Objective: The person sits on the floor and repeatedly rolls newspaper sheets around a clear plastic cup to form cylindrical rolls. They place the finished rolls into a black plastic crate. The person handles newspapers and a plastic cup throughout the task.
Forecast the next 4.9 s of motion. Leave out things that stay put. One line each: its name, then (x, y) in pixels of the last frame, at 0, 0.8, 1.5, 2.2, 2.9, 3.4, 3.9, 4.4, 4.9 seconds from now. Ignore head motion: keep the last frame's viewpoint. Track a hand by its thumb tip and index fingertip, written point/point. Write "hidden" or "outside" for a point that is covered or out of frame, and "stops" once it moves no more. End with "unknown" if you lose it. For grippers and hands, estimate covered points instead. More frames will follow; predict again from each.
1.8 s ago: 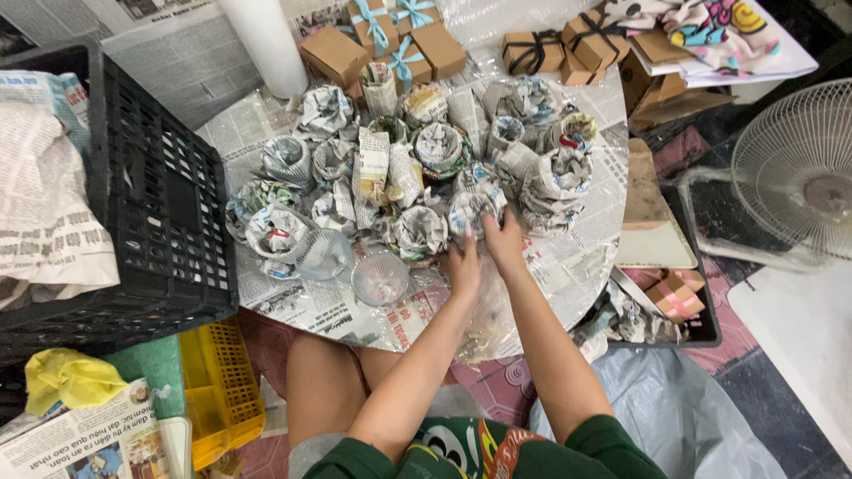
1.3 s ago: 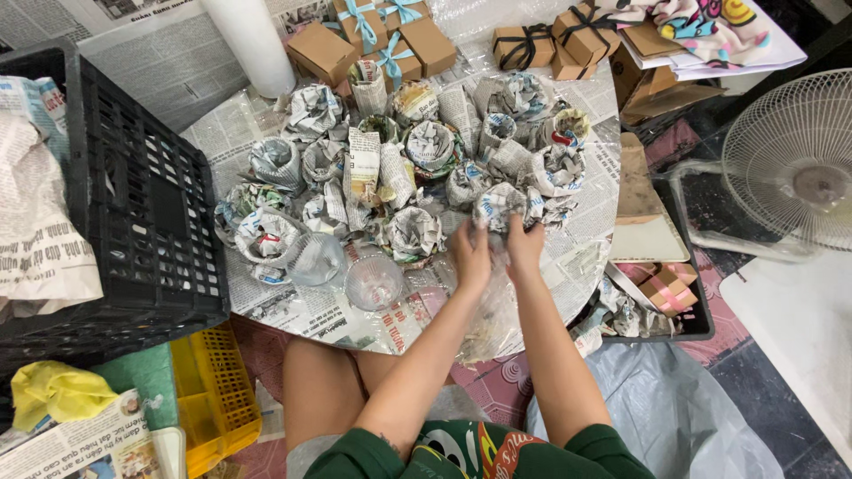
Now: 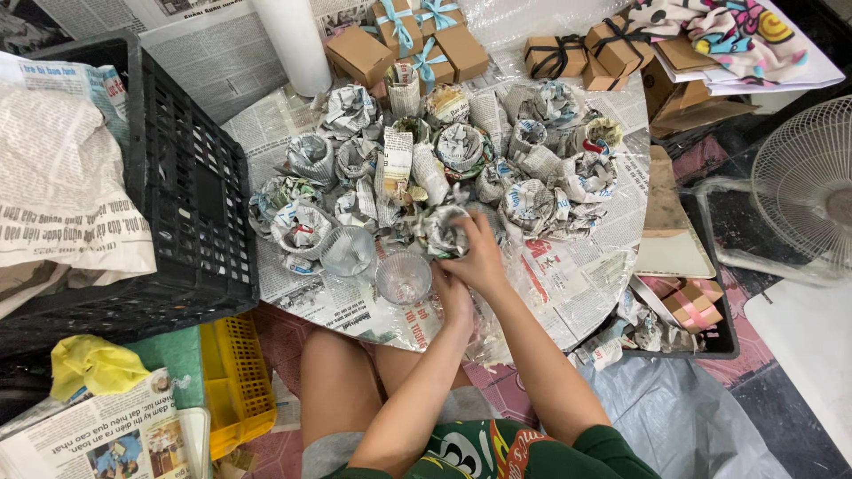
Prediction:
newspaper-wrapped cup with green and orange print: (445, 232) (513, 157) (505, 156) hidden hidden (506, 156) stops
grey newspaper-wrapped cup: hidden (448, 234) (451, 237) (497, 177) (459, 125) stops
clear ribbed cup: (403, 278) (403, 278) (403, 278) (403, 278) (403, 278) (403, 278) (414, 269) (523, 254) (577, 253)
left hand: (453, 261)/(449, 252) (464, 255)/(427, 248) (453, 253)/(423, 260) (490, 207)/(461, 179) (450, 145)/(441, 132) (371, 228)/(373, 212) (396, 317)/(387, 292) (384, 287)/(341, 267) (386, 275)/(347, 259)
right hand: (441, 260)/(451, 224) (501, 185)/(523, 157) (489, 178)/(519, 136) (522, 174)/(528, 155) (473, 132)/(480, 114) (448, 235)/(457, 194) (401, 301)/(420, 259) (494, 274)/(529, 247) (538, 260)/(583, 245)

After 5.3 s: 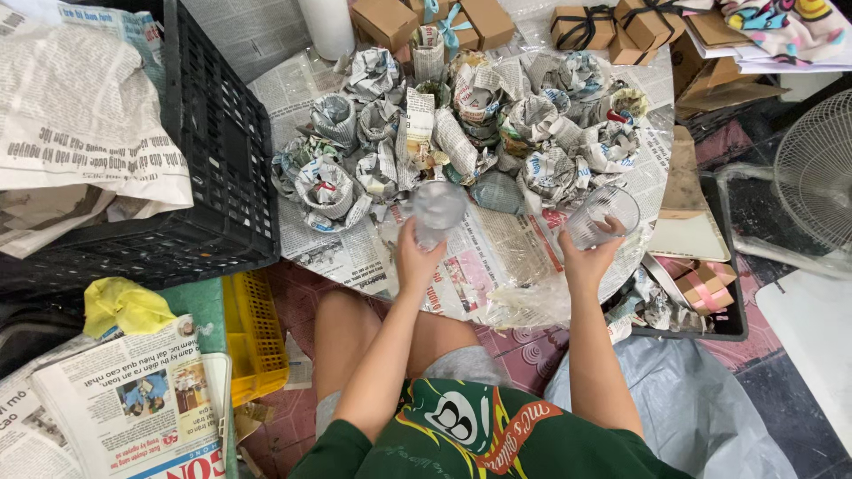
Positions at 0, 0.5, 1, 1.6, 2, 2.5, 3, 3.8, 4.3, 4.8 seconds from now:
clear ribbed cup: (435, 213) (445, 208) (442, 216) (477, 194) (472, 204) (462, 207) (462, 207) (464, 208) (494, 246) (486, 262)
large newspaper sheet: (83, 126) (83, 126) (83, 126) (20, 153) (74, 220) (241, 190) (250, 223) (221, 244) (258, 255) (311, 253)
left hand: (444, 240)/(413, 216) (457, 235)/(426, 219) (437, 255)/(413, 229) (54, 129)/(69, 132) (74, 290)/(89, 244) (212, 357)/(225, 335) (190, 367)/(112, 367) (442, 287)/(410, 273) (477, 307)/(464, 279) (500, 317)/(481, 274)
right hand: (563, 230)/(609, 216) (557, 238)/(614, 227) (437, 232)/(472, 199) (451, 223)/(476, 190) (447, 251)/(489, 228) (404, 234)/(375, 236) (418, 277)/(423, 262) (441, 226)/(483, 194) (497, 259)/(501, 222) (486, 277)/(488, 247)

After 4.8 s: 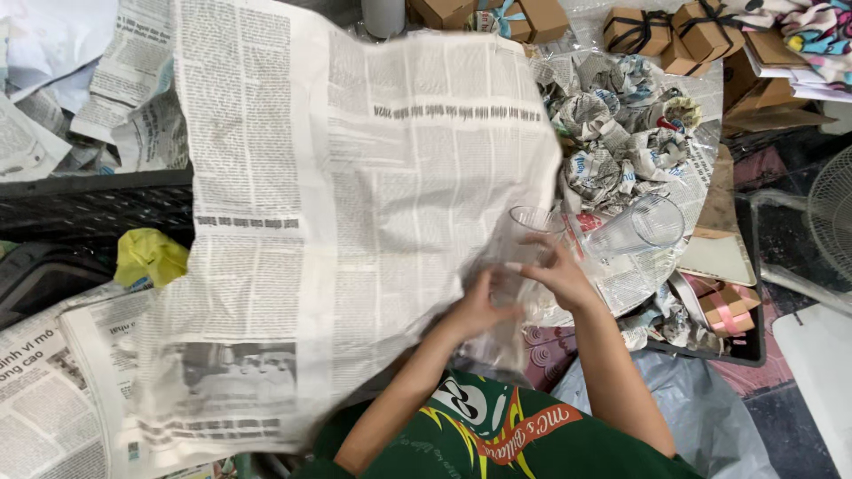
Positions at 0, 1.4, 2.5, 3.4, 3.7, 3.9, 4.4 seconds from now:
clear ribbed cup: (522, 253) (504, 242) (506, 256) (484, 244) (479, 237) (474, 242) (457, 244)
large newspaper sheet: (339, 226) (398, 229) (390, 234) (377, 245) (377, 250) (373, 258) (371, 249)
left hand: (525, 311)/(508, 267) (509, 274)/(475, 242) (509, 273)/(485, 254) (494, 300)/(472, 260) (494, 284)/(458, 250) (484, 283)/(458, 253) (471, 287)/(453, 254)
right hand: (516, 269)/(520, 240) (525, 261)/(533, 243) (491, 256)/(497, 234) (480, 240)/(520, 221) (488, 243)/(513, 224) (482, 237)/(494, 231) (455, 243)/(474, 234)

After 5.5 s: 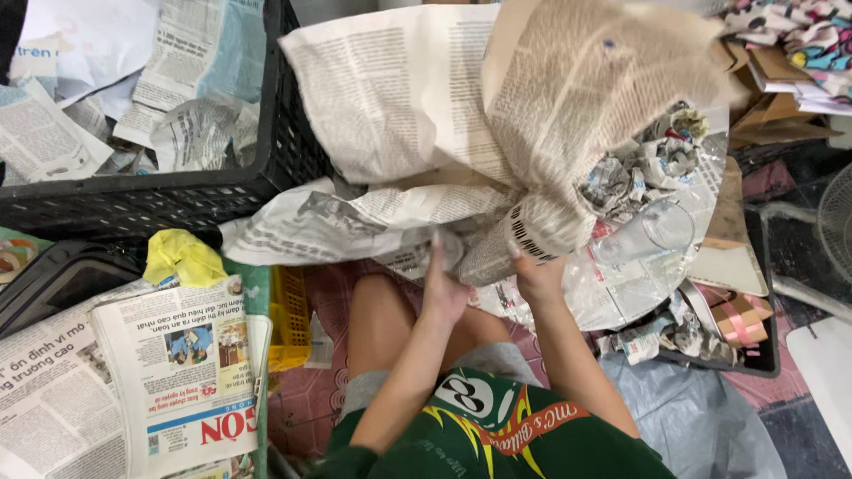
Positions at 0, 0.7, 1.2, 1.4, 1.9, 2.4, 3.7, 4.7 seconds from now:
clear ribbed cup: (495, 253) (498, 270) (516, 262) (514, 258) (513, 254) (513, 249) (503, 250) (503, 253)
large newspaper sheet: (466, 146) (434, 200) (436, 191) (438, 191) (417, 203) (394, 242) (395, 218) (371, 196)
left hand: (436, 248)/(456, 241) (475, 276)/(464, 258) (515, 231)/(472, 190) (510, 234)/(476, 203) (540, 229)/(554, 195) (493, 216)/(487, 195) (375, 171)/(377, 148) (407, 182)/(405, 187)
right hand: (511, 247)/(526, 219) (477, 281)/(526, 246) (503, 272)/(535, 236) (531, 231)/(557, 215) (525, 237)/(528, 228) (531, 234)/(531, 232) (525, 225)/(532, 223) (517, 229)/(522, 223)

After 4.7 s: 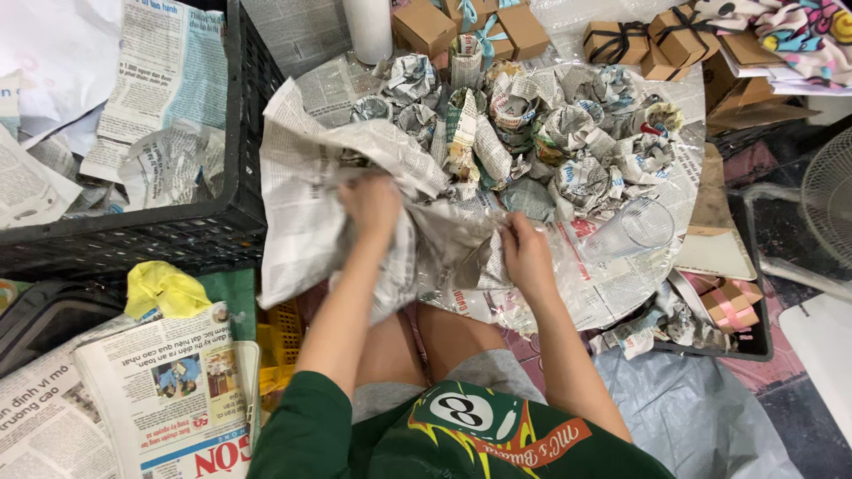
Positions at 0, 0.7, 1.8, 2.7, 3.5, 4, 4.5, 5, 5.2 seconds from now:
large newspaper sheet: (353, 206) (280, 116) (100, 113) stops
newspaper-wrapped cup with red spot inside: hidden hidden (337, 199) (369, 188) (377, 187) (376, 187) (373, 177) (368, 182) (368, 182)
left hand: (389, 188)/(388, 193) (219, 86)/(106, 54) (373, 217)/(303, 199) (398, 221)/(384, 186) (404, 219)/(340, 200) (395, 190)/(390, 157) (393, 178)/(378, 176) (454, 285)/(403, 257) (476, 284)/(423, 234)
right hand: (501, 227)/(505, 221) (500, 225)/(506, 220) (513, 222)/(515, 219) (512, 221)/(516, 220) (510, 221)/(514, 220) (510, 223)/(516, 224) (511, 220)/(517, 221) (521, 223)/(523, 223) (523, 224)/(526, 226)

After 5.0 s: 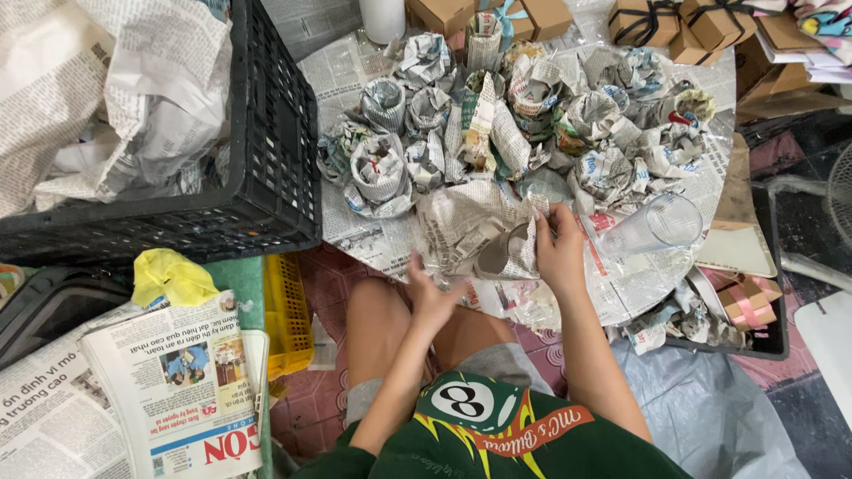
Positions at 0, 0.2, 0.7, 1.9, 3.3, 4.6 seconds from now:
clear ribbed cup: (502, 253) (503, 254) (540, 262) (521, 257) (506, 263) (502, 256)
torn piece of newspaper: (477, 229) (484, 227) (529, 241) (513, 226) (512, 243) (500, 239)
left hand: (465, 276)/(414, 245) (487, 275)/(433, 223) (506, 264)/(487, 227) (453, 216)/(410, 174) (483, 315)/(492, 307) (487, 233)/(479, 228)
right hand: (538, 214)/(540, 214) (539, 215)/(542, 217) (587, 226)/(584, 221) (548, 279)/(574, 250) (540, 287)/(542, 284) (555, 268)/(557, 260)

